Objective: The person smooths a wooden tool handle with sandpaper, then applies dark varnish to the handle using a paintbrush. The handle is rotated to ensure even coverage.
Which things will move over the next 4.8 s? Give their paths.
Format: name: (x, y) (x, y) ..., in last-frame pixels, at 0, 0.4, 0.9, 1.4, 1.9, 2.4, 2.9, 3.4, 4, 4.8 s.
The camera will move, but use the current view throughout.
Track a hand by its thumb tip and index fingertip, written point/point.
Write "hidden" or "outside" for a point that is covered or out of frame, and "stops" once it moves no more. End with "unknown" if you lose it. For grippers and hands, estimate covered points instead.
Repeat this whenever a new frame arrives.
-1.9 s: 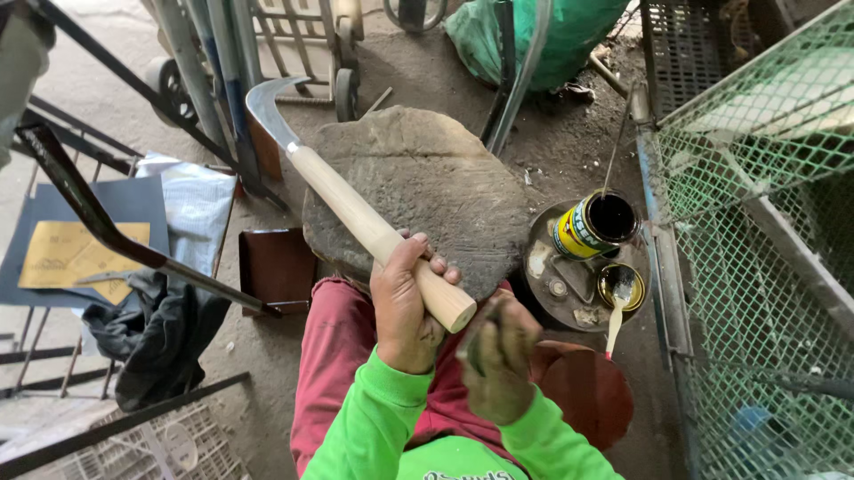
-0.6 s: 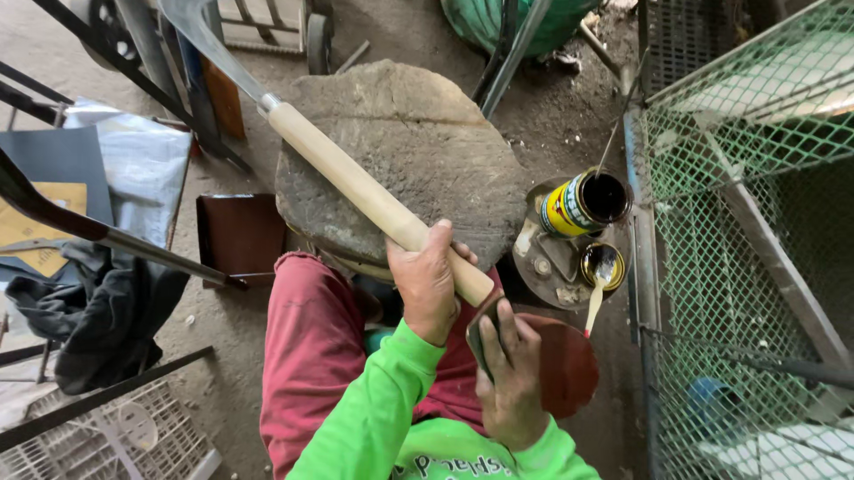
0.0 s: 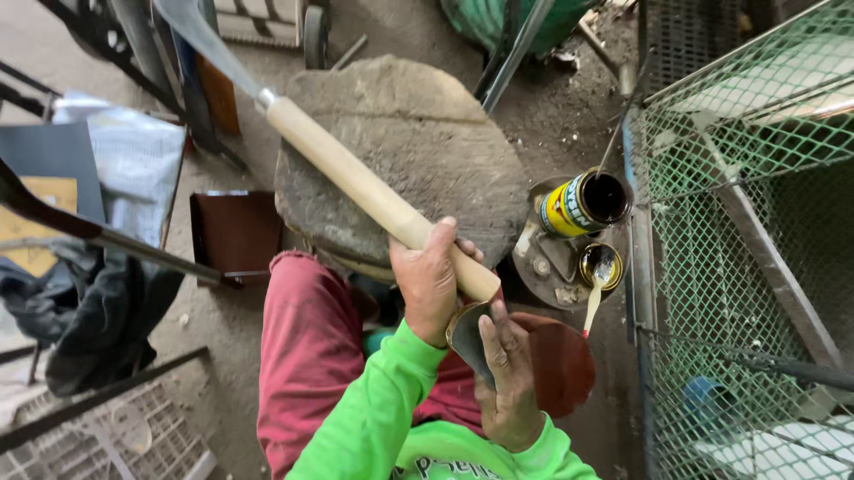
curved billhook with wooden handle: (320, 149) (341, 155) (384, 156) (390, 155) (382, 153) (379, 152) (380, 152) (382, 150) (376, 150) (368, 172)
folded gray sandpaper piece: (470, 340) (538, 313) (574, 255) (562, 251) (579, 267) (570, 265) (547, 272) (540, 294) (560, 243) (553, 273)
left hand: (448, 223)/(435, 222) (475, 225)/(466, 229) (519, 232)/(523, 248) (528, 284)/(531, 229) (510, 286)/(535, 214) (509, 285)/(534, 220) (511, 285)/(534, 219) (511, 283)/(530, 221) (507, 286)/(522, 226) (502, 284)/(514, 236)
right hand: (485, 375)/(486, 328) (536, 340)/(546, 290) (552, 287)/(562, 254) (551, 277)/(547, 250) (585, 297)/(591, 247) (557, 299)/(587, 251) (537, 301)/(569, 257) (532, 325)/(560, 283) (555, 296)/(562, 247) (575, 315)/(576, 262)

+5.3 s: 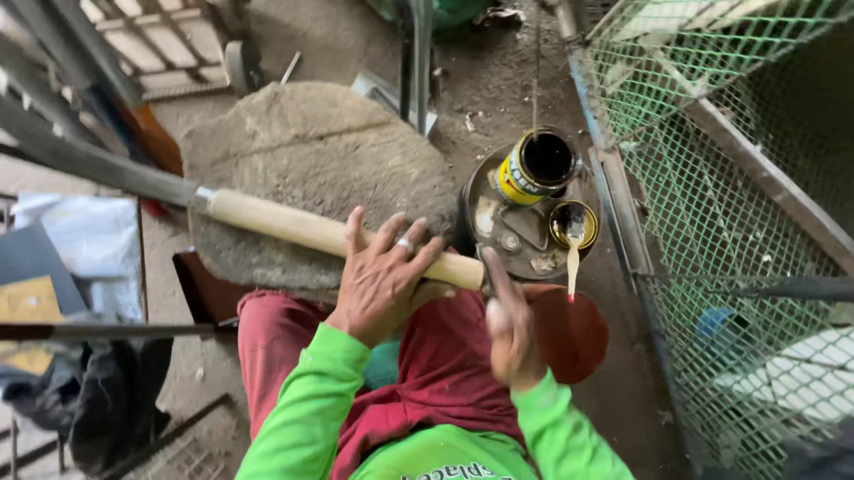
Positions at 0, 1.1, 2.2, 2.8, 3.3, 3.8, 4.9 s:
curved billhook with wooden handle: (267, 219) (276, 185) (270, 197) stops
folded gray sandpaper piece: (486, 273) (482, 247) (492, 248) (480, 259) (479, 269) (479, 281) (500, 263)
left hand: (448, 289)/(439, 238) (454, 264)/(448, 216) (450, 263)/(448, 218) (448, 264)/(444, 220) (450, 263)/(449, 220) (445, 265)/(448, 222) (450, 272)/(446, 221)
right hand: (498, 297)/(492, 249) (490, 294)/(496, 238) (505, 264)/(488, 208) (483, 290)/(490, 236) (492, 308)/(494, 259) (488, 313)/(490, 263) (512, 290)/(507, 240)

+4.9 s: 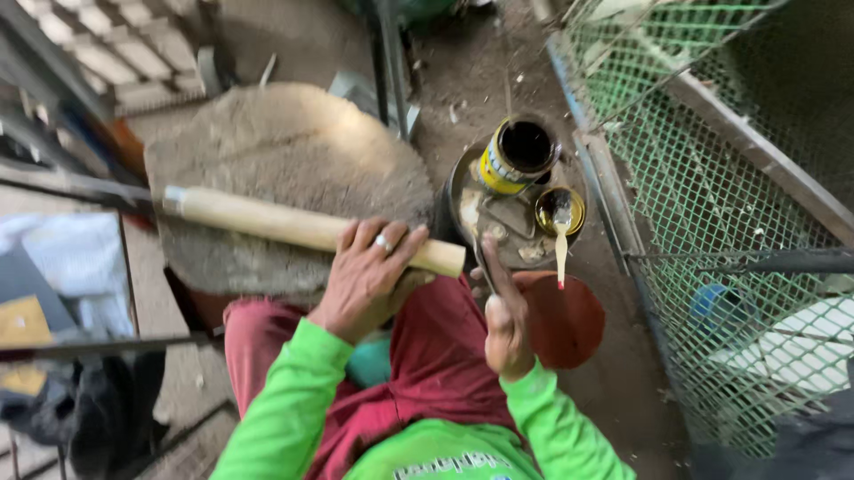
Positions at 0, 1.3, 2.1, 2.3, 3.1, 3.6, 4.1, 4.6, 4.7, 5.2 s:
folded gray sandpaper piece: (482, 267) (473, 298) (469, 280) (466, 282) (464, 278) (468, 250) (466, 289) (496, 278) (486, 284) (473, 321)
left hand: (432, 280)/(423, 228) (432, 287)/(433, 242) (428, 291)/(431, 246) (429, 290)/(431, 245) (427, 289)/(428, 242) (431, 292)/(430, 244) stops
right hand: (494, 294)/(488, 243) (478, 337)/(469, 287) (473, 319)/(473, 263) (465, 319)/(471, 266) (474, 306)/(471, 251) (482, 285)/(468, 244) (468, 301)/(464, 257) (512, 313)/(513, 260) (506, 325)/(503, 269) (483, 346)/(480, 293)

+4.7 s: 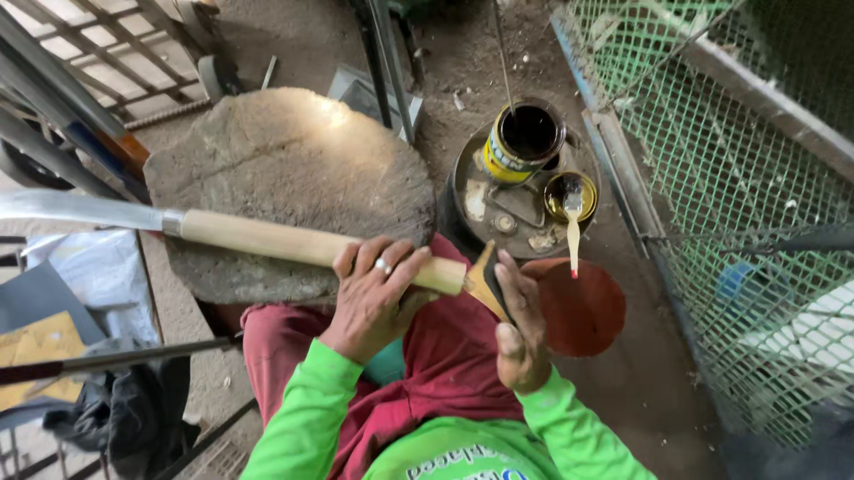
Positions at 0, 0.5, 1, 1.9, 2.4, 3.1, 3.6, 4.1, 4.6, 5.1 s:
folded gray sandpaper piece: (486, 281) (478, 319) (470, 300) (452, 264) (463, 296) (452, 271) (466, 255) (476, 297) (469, 324) (470, 324)
left hand: (430, 295)/(426, 248) (432, 298)/(427, 252) (431, 300)/(427, 254) (428, 305)/(429, 262) (431, 302)/(428, 258) (435, 303)/(425, 257) (430, 308)/(430, 264) stops
right hand: (510, 322)/(502, 264) (490, 344)/(483, 290) (479, 331)/(474, 279) (471, 304)/(462, 249) (475, 330)/(472, 275) (471, 312)/(462, 258) (486, 298)/(471, 254) (490, 330)/(479, 273) (486, 365)/(475, 314) (491, 357)/(476, 306)

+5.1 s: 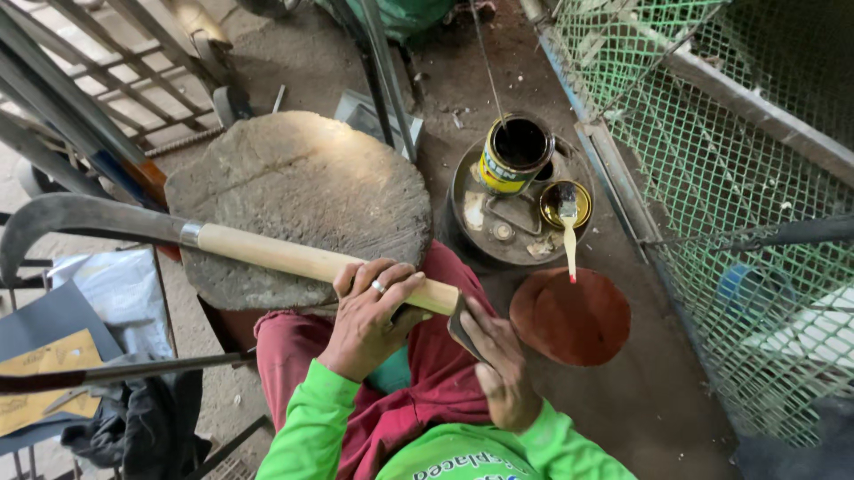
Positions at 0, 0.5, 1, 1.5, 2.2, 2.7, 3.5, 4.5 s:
curved billhook with wooden handle: (252, 249) (249, 246) (250, 249) (248, 256) (248, 263) (254, 264) (249, 259) (324, 309)
folded gray sandpaper piece: (462, 327) (461, 326) (450, 295) (448, 288) (474, 342) (497, 235) (491, 221) (481, 223)
left hand: (423, 316)/(420, 274) (425, 317)/(420, 276) (422, 315)/(419, 274) (424, 319)/(420, 281) (424, 323)/(419, 285) (432, 321)/(425, 283) (425, 313)/(422, 275) (274, 332)/(262, 311)
right hand: (484, 359)/(467, 309) (481, 365)/(468, 315) (471, 335)/(457, 283) (469, 314)/(443, 270) (500, 356)/(478, 320) (514, 227)/(517, 216) (503, 254)/(496, 226) (461, 371)/(457, 341)

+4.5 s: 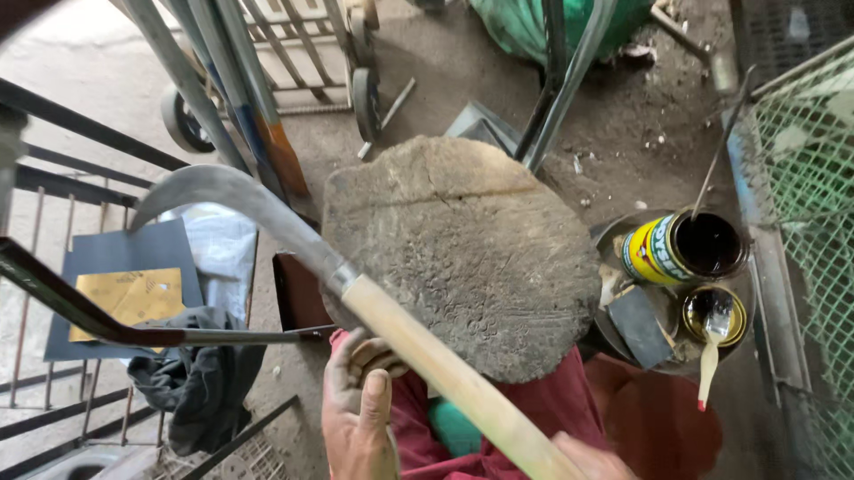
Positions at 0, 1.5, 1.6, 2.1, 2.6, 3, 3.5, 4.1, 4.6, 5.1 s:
curved billhook with wooden handle: (396, 331) (404, 398) (388, 408) (383, 388) (384, 401) (389, 404) (387, 386) (379, 368) (384, 350) (379, 351)
paintbrush with cream handle: (710, 352) (710, 352) (710, 352) (710, 352) (710, 352) (710, 352) (710, 352) (710, 352) (688, 360) (669, 350)
left hand: (378, 372)/(360, 333) (414, 366)/(429, 362) (385, 379)/(411, 366) (491, 413)/(443, 337) (470, 366)/(438, 288) (475, 349)/(450, 288) (489, 332)/(476, 277) (458, 347)/(448, 301) (463, 334)/(453, 289) (471, 336)/(464, 289)
right hand: (531, 463)/(529, 422) (555, 396)/(543, 349) (541, 383)/(522, 341) (489, 353)/(468, 323) (474, 352)/(466, 336) (485, 323)/(464, 292) (504, 334)/(488, 270) (527, 363)/(533, 302) (670, 397)/(692, 376) (651, 364)/(678, 353)

